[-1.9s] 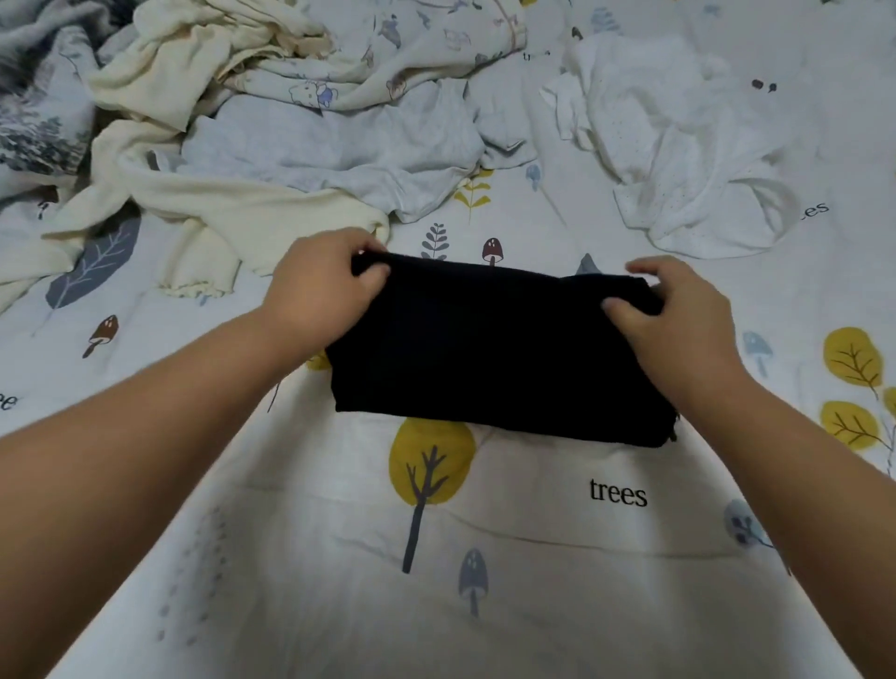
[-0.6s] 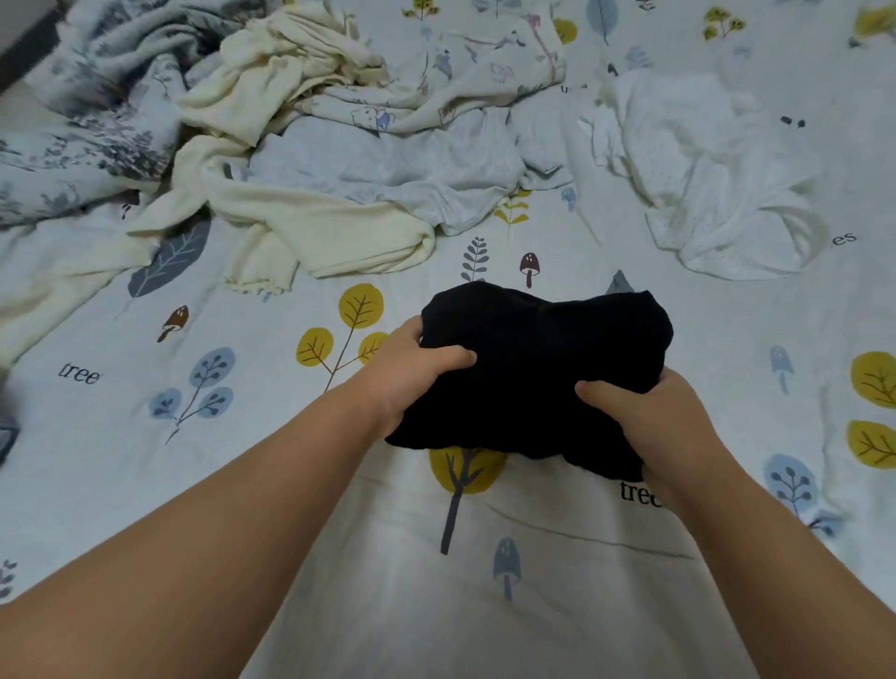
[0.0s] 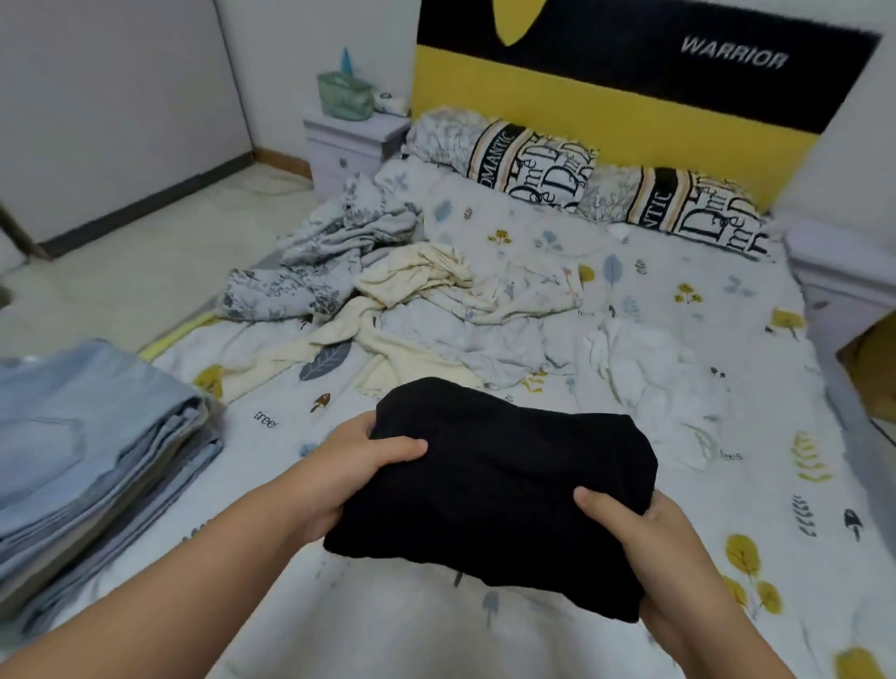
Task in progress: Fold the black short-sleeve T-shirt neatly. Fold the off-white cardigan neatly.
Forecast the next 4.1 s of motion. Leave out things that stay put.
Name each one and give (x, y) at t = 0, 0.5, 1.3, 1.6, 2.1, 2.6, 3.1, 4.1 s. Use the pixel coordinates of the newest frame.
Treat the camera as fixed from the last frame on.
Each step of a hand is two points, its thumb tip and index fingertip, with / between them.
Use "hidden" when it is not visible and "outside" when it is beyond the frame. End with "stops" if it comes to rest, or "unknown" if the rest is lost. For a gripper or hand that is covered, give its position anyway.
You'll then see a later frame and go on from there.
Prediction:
black short-sleeve T-shirt: (497, 497) (385, 461) (93, 448) (92, 471) (115, 522) (118, 530) (110, 530) (80, 444)
left hand: (424, 447)/(423, 426) (68, 451)/(91, 382) outside outside outside outside outside (144, 392)/(139, 400)
right hand: (570, 494)/(574, 471) (462, 493)/(458, 436) outside outside (49, 366)/(83, 332) outside/(36, 379) outside/(32, 385) (258, 445)/(282, 442)

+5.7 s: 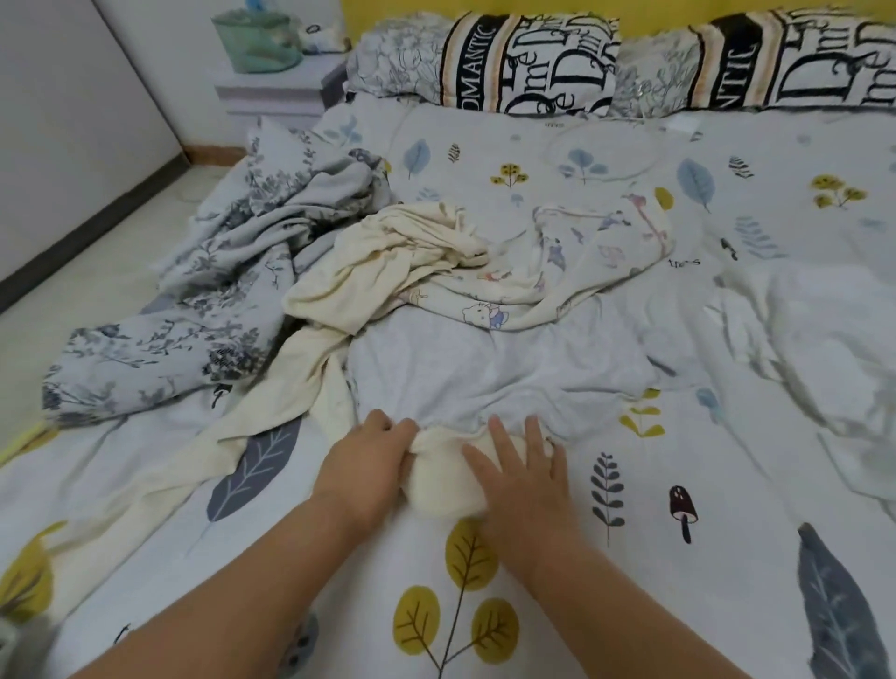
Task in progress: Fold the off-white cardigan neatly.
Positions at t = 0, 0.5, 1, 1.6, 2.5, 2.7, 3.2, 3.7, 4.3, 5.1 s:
off-white cardigan: (441, 469) (505, 632) hidden hidden hidden hidden hidden hidden hidden hidden
left hand: (412, 439)/(411, 431) (511, 595)/(499, 589) unknown

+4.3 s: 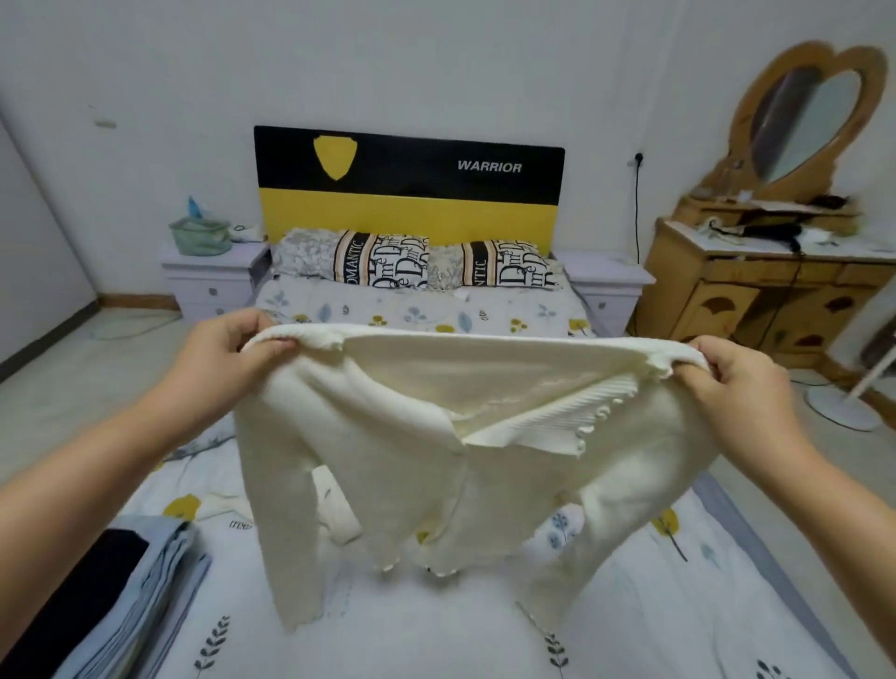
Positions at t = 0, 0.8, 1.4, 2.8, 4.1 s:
off-white cardigan: (455, 455) (533, 606) (479, 554) (462, 560) (479, 565)
left hand: (294, 340)/(278, 356) (391, 450)/(372, 464) (415, 461)/(405, 470) (414, 495)/(419, 491) (483, 524)/(484, 502)
right hand: (676, 359)/(684, 388) (636, 464)/(666, 483) (542, 464)/(553, 472) (459, 543)/(450, 542) (510, 525)/(522, 502)

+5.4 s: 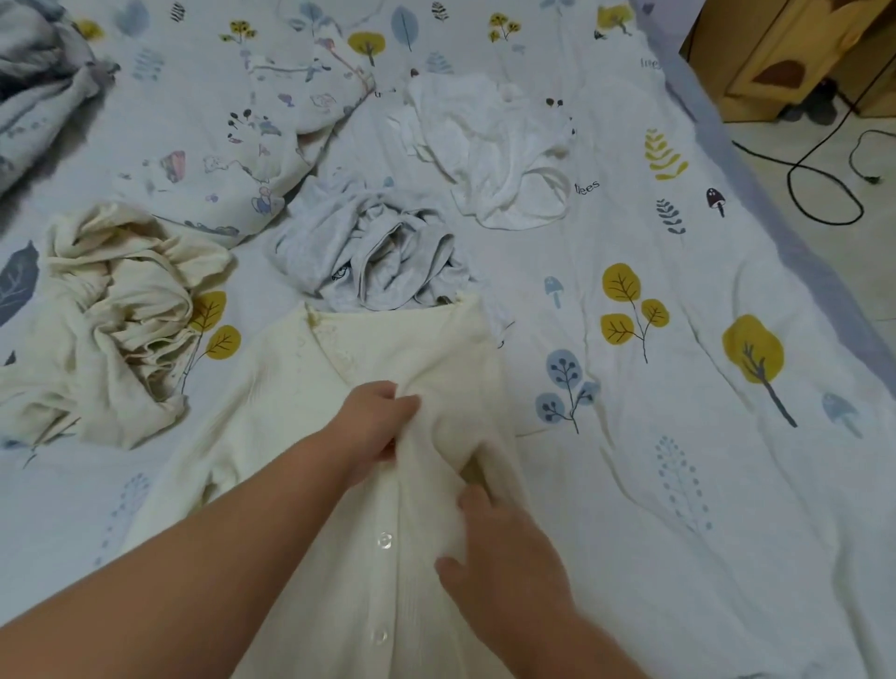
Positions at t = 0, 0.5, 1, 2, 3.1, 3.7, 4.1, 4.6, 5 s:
off-white cardigan: (392, 504) (371, 516) (364, 524) (389, 535) (393, 550) (404, 569) (385, 568) (385, 546) (331, 557)
left hand: (423, 400)/(423, 410) (379, 411)/(379, 441) (330, 613)/(326, 613) (269, 635)/(290, 603) (295, 619)/(273, 643) (319, 603)/(293, 628) (254, 576)/(249, 592) (146, 589)/(133, 599) (200, 486)/(221, 501)
right hand: (432, 534)/(449, 480) (347, 617)/(358, 587) (413, 373)/(419, 367) (572, 459)/(571, 446) (571, 568)/(579, 488) outside/(656, 625) (507, 651)/(526, 615) (186, 585)/(215, 551) (256, 536)/(220, 532)

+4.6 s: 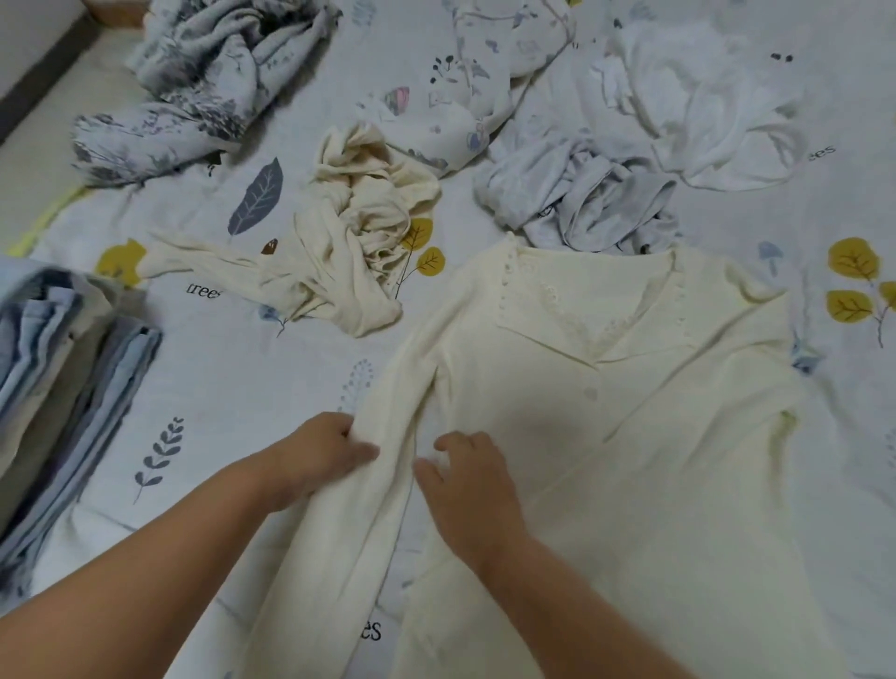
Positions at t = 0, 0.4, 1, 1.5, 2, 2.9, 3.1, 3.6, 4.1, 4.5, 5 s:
off-white cardigan: (588, 462) (595, 441) (600, 451) (596, 448) (596, 452) (606, 456) (600, 468) (609, 492) (627, 452) (645, 326) (600, 346)
left hand: (378, 448)/(371, 453) (492, 354)/(510, 370) (468, 326)/(457, 321) (460, 316)/(460, 307) (425, 288)/(424, 275) (614, 477)/(607, 404) (613, 510)/(619, 442) (399, 590)/(479, 555) (506, 541)/(511, 519) (488, 260)/(490, 247) (544, 320)/(535, 271)
right hand: (420, 450)/(431, 432) (500, 418)/(471, 407) (572, 428)/(589, 406) (674, 522)/(674, 500) (752, 581)/(742, 588) (669, 515)/(678, 472) (650, 541)/(644, 496) outside/(777, 578) (784, 589)/(758, 584) (801, 299)/(806, 286) (643, 327)/(665, 279)

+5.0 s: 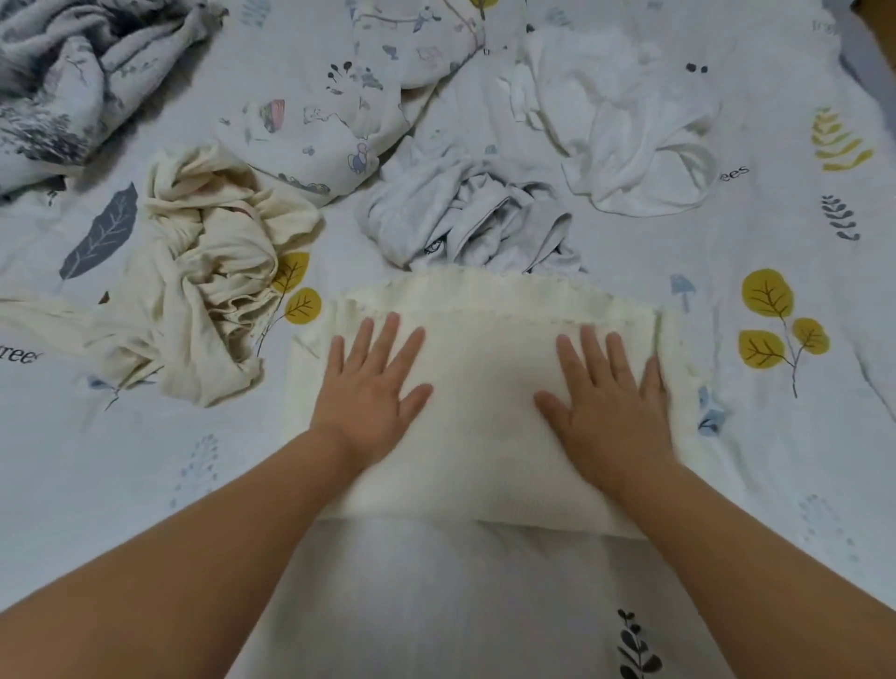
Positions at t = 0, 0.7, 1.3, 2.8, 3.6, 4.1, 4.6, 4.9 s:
off-white cardigan: (493, 406) (499, 412) (394, 386) (372, 423) hidden hidden hidden outside
left hand: (428, 378)/(418, 319) (395, 407)/(389, 350) (356, 311)/(399, 334) (331, 389)/(327, 373) unknown
right hand: (539, 384)/(565, 325) (636, 447)/(693, 446) (425, 383)/(417, 311) (391, 425)/(418, 397) unknown

